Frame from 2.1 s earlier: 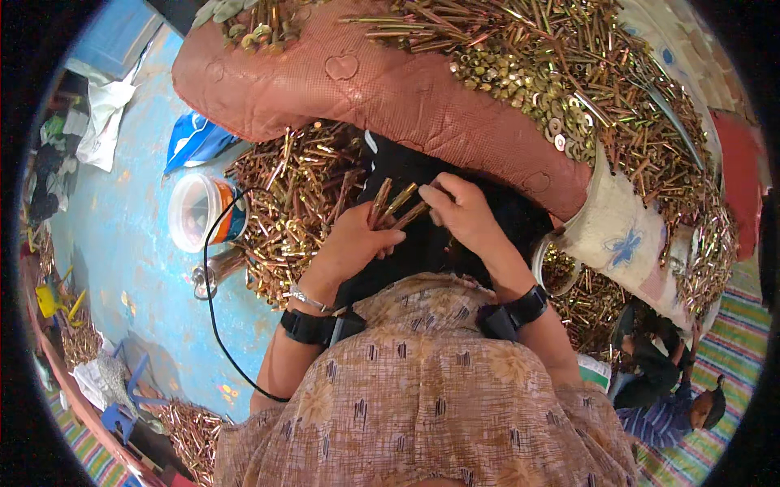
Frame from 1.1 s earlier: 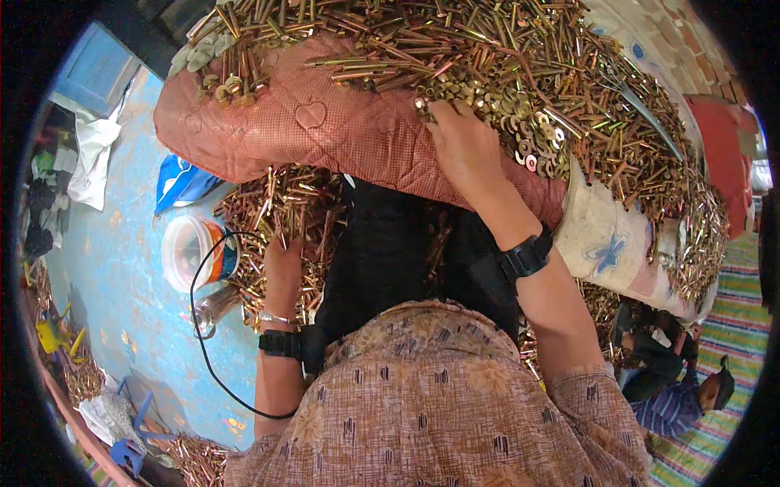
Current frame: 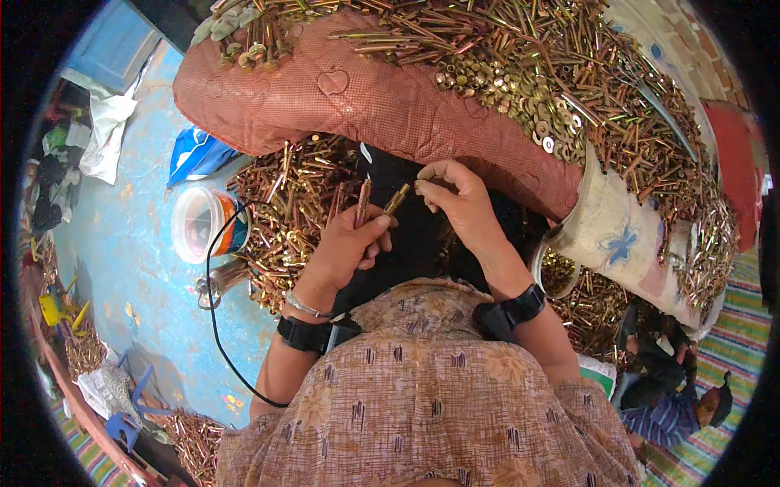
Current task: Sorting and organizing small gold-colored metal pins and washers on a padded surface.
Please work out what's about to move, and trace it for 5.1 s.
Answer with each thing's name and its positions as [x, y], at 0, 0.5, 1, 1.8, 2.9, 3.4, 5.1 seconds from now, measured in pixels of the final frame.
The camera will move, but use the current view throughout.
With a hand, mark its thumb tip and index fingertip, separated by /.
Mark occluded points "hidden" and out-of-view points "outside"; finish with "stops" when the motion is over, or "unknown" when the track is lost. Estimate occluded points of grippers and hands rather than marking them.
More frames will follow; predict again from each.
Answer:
first bunch of gold sleeved bolts: [379, 205] [393, 212] [393, 210] [403, 209] [380, 216] [361, 204] [370, 185]
left hand: [384, 218]/[388, 223] [399, 226]/[400, 236] [399, 226]/[397, 235] [403, 227]/[387, 226] [383, 236]/[375, 244] [368, 221]/[360, 228] [372, 195]/[377, 195]
right hand: [421, 187]/[420, 180] [426, 198]/[423, 193] [423, 198]/[423, 195] [419, 192]/[423, 199] [400, 204]/[404, 208] [427, 153]/[437, 152] [414, 174]/[412, 170]

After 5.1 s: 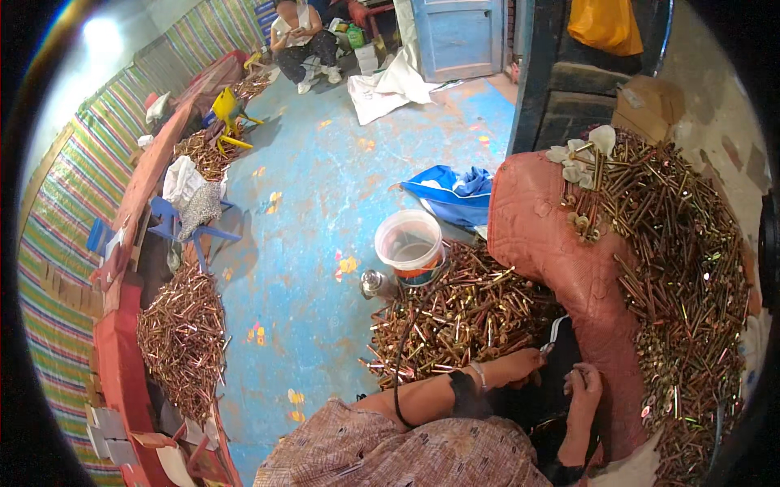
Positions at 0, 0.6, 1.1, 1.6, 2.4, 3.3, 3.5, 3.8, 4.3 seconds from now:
first bunch of gold sleeved bolts: [545, 351] [559, 381] [559, 388] [555, 390] [552, 388] [550, 393] [548, 395] [544, 391] [538, 379]
left hand: [541, 358]/[540, 360] [551, 389]/[549, 393] [549, 393]/[547, 396] [545, 396]/[542, 396] [542, 395]/[542, 386] [539, 397]/[538, 395] [540, 400]/[539, 396] [536, 397]/[537, 393] [527, 384]/[528, 380]
right hand: [579, 370]/[579, 367] [574, 383]/[572, 377] [576, 383]/[576, 377] [571, 388]/[571, 384] [571, 382]/[567, 387] [568, 387]/[563, 388] [564, 391]/[561, 393] [562, 388]/[558, 391] [555, 377]/[554, 380]

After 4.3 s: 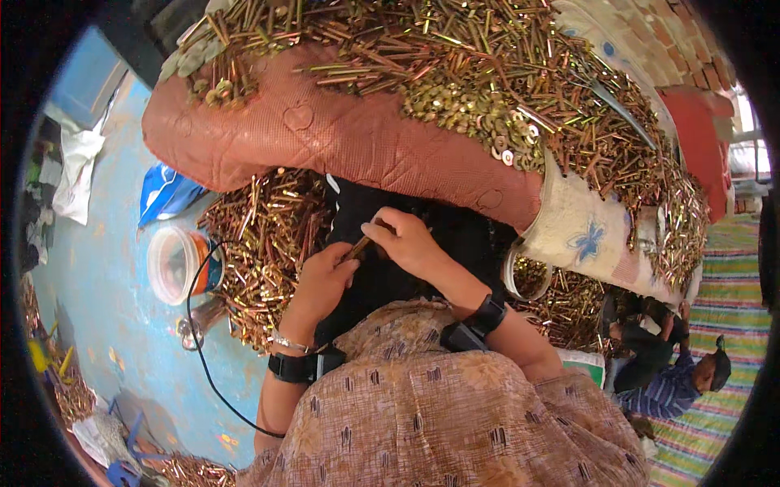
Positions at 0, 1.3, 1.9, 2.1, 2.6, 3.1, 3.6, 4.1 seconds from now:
second bunch of gold sleeved bolts: hidden hidden hidden hidden hidden [441, 146] [454, 157] [459, 160]
left hand: [353, 263]/[353, 256] [375, 92]/[369, 54] [371, 86]/[358, 53] [371, 87]/[356, 54] [372, 83]/[361, 51] [445, 168]/[444, 158] [448, 177]/[453, 177] [454, 176]/[456, 177]
right hand: [371, 228]/[375, 229] [447, 121]/[447, 105] [533, 119]/[531, 113] [530, 120]/[529, 114] [541, 116]/[541, 106] [490, 140]/[493, 129] [504, 131]/[508, 123] [492, 142]/[497, 135]

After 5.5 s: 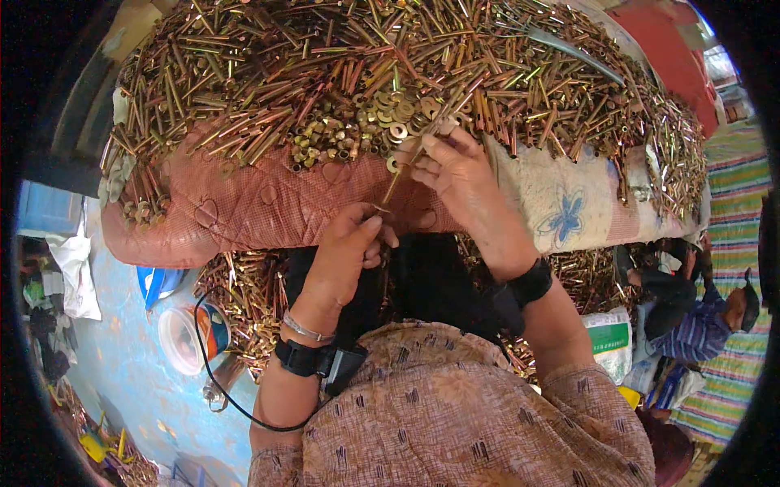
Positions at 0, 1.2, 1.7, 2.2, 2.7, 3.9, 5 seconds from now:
second bunch of gold sleeved bolts: [390, 192] [350, 189] [352, 192] [351, 200] [352, 200] [349, 191] [371, 198]
flat gold washer: hidden hidden hidden hidden [406, 148] [361, 199] hidden
left hand: [377, 217]/[383, 216] [364, 207]/[369, 202] [359, 203]/[364, 203] [359, 217]/[359, 212] [360, 220]/[360, 215] [355, 215]/[358, 210] [370, 215]/[380, 212]
right hand: [428, 136]/[422, 133] [405, 97]/[403, 89] [382, 225]/[377, 213] [404, 174]/[402, 161] [405, 158]/[405, 149] [397, 89]/[386, 74] [388, 170]/[388, 163]

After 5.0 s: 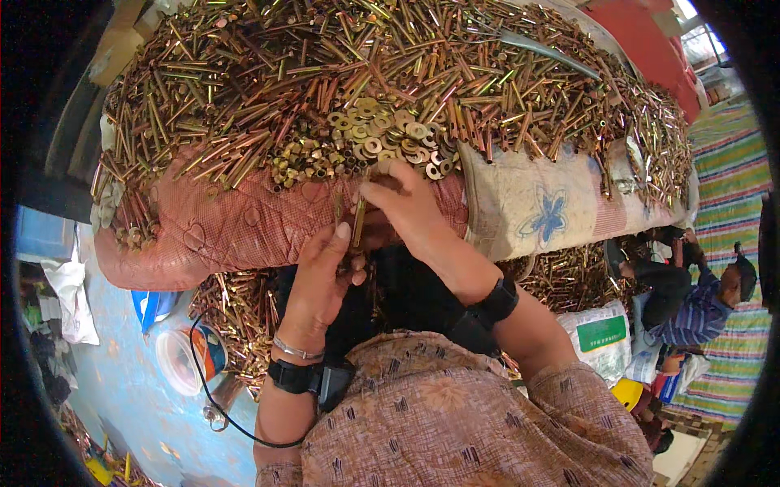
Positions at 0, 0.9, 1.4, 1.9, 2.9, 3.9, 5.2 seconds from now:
second bunch of gold sleeved bolts: [350, 213] [343, 212] [344, 213] [351, 214] [351, 219] [358, 215] [363, 225]
flat gold washer: hidden hidden hidden hidden [393, 163] [384, 207] [391, 218]
left hand: [350, 230]/[360, 227] [360, 235]/[363, 232] [364, 236]/[368, 233] [374, 235]/[370, 231] [372, 240]/[365, 230] [376, 240]/[368, 233] [383, 247]/[380, 233]
right hand: [365, 185]/[366, 177] [446, 116]/[429, 106] [466, 126]/[456, 109] [390, 202]/[391, 201] [408, 162]/[410, 153] [465, 132]/[447, 114] [416, 151]/[411, 156]

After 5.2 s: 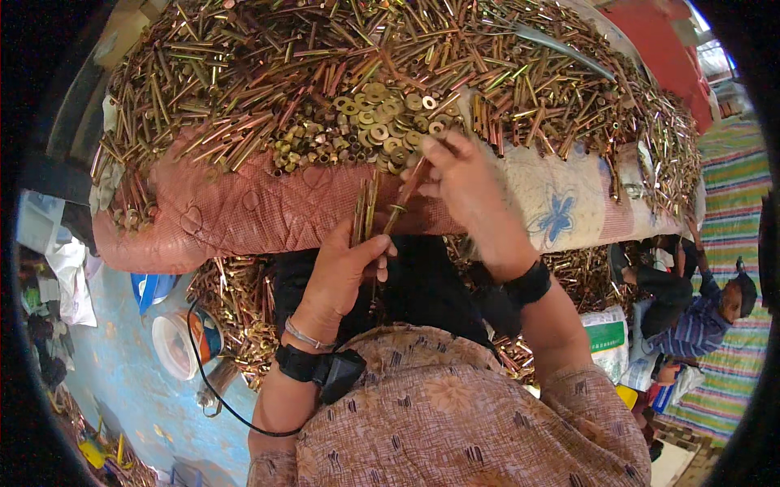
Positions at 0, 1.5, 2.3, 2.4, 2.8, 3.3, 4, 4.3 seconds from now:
second bunch of gold sleeved bolts: [368, 213] [349, 206] [344, 200] [342, 200] [329, 204] [326, 218] [338, 221] [345, 224]
short gold metal sleeve: hidden [408, 91] [365, 90] [362, 89] [394, 70] [393, 176] [421, 165] [407, 159]
left hand: [387, 237]/[385, 222] [375, 234]/[367, 227] [372, 225]/[367, 221] [371, 225]/[367, 220] [360, 226]/[361, 216] [351, 238]/[346, 226] [362, 244]/[355, 235] [368, 249]/[363, 236]
right hand: [427, 140]/[422, 146] [432, 106]/[420, 88] [382, 90]/[365, 81] [379, 93]/[365, 81] [395, 74]/[399, 62] [377, 181]/[385, 170] [418, 174]/[429, 156] [398, 182]/[399, 176]

